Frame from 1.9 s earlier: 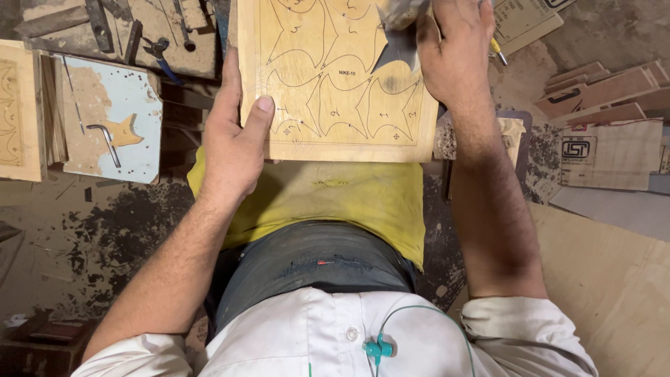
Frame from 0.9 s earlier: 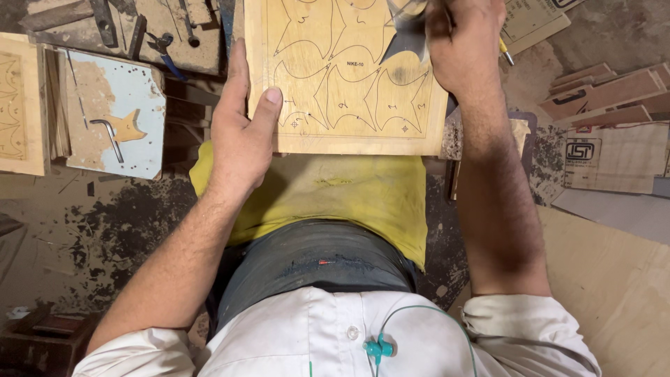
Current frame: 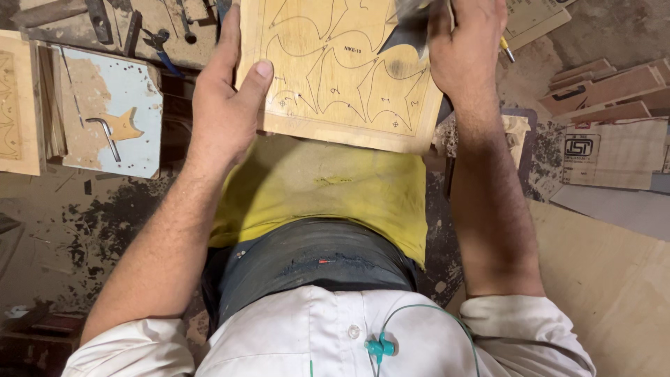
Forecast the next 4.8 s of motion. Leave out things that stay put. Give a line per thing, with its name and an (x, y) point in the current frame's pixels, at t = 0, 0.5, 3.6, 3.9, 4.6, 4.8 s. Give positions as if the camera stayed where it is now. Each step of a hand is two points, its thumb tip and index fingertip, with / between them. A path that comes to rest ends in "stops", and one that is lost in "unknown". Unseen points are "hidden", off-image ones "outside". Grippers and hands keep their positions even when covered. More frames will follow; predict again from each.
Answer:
left hand: (268, 67)/(237, 9) (268, 62)/(238, 4) (363, 16)/(362, 4) (364, 17)/outside (367, 16)/outside (366, 17)/outside

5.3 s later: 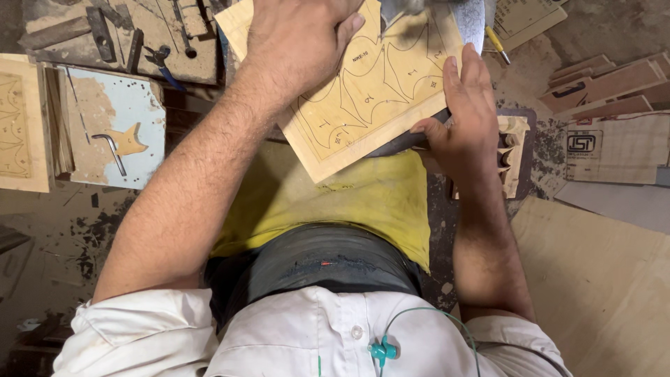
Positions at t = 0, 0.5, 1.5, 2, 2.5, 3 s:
left hand: (360, 22)/(348, 14) (357, 20)/(349, 7) (358, 27)/outside (360, 33)/outside (354, 29)/outside (356, 32)/outside

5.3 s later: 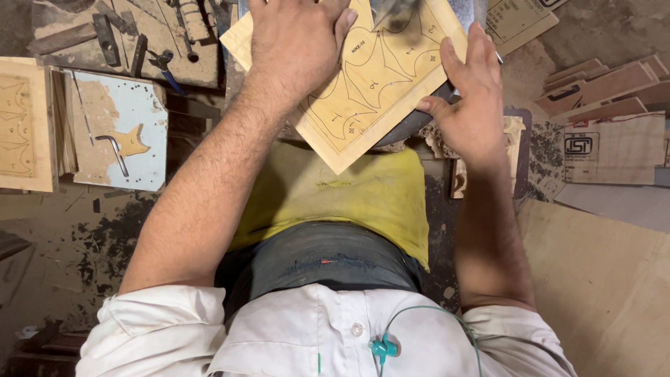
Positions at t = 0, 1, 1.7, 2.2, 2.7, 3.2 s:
plywood board with drawn cutting patterns: (348, 45) (352, 53) (355, 54) (360, 56) (368, 54) (380, 47)
right hand: (420, 106)/(444, 44) (402, 87)/(437, 51) (407, 73)/(443, 34) (413, 67)/(444, 21) (424, 15)/outside outside/(411, 8)

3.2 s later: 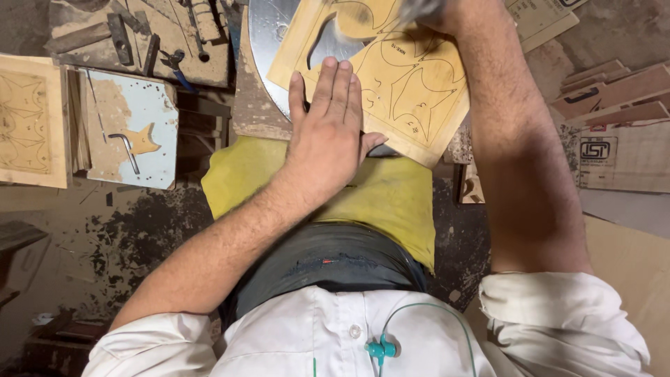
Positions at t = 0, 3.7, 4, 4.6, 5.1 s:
left hand: (380, 136)/(350, 79) (328, 109)/(329, 38) (332, 103)/(301, 50) (319, 72)/(298, 19) (319, 62)/(305, 5)

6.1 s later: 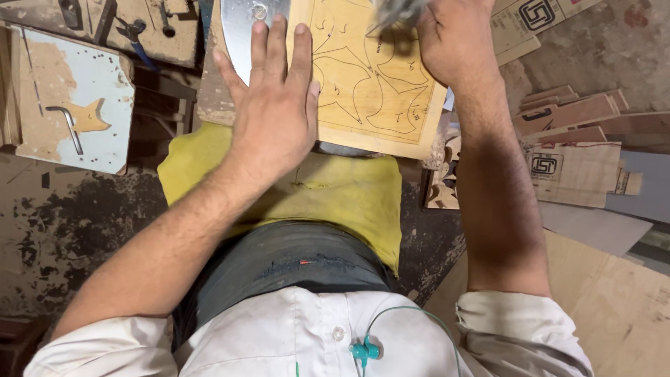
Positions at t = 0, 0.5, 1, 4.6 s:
plywood board with drawn cutting patterns: (372, 41) (378, 43) (380, 44) (381, 29)
left hand: (312, 85)/(301, 26) (315, 65)/(313, 10) (311, 53)/(319, 6) unknown
right hand: (434, 16)/(425, 5) (443, 24)/(431, 10) (451, 34)/(439, 28) (446, 25)/(444, 14)

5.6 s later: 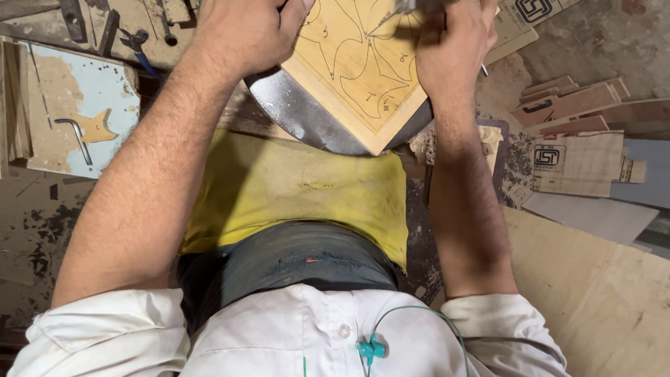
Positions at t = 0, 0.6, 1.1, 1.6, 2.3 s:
left hand: outside/(296, 3) outside outside (300, 2)/(297, 1) (295, 39)/outside
right hand: (437, 4)/outside outside (391, 86)/(425, 50) (371, 117)/(411, 77) (398, 100)/(422, 53)

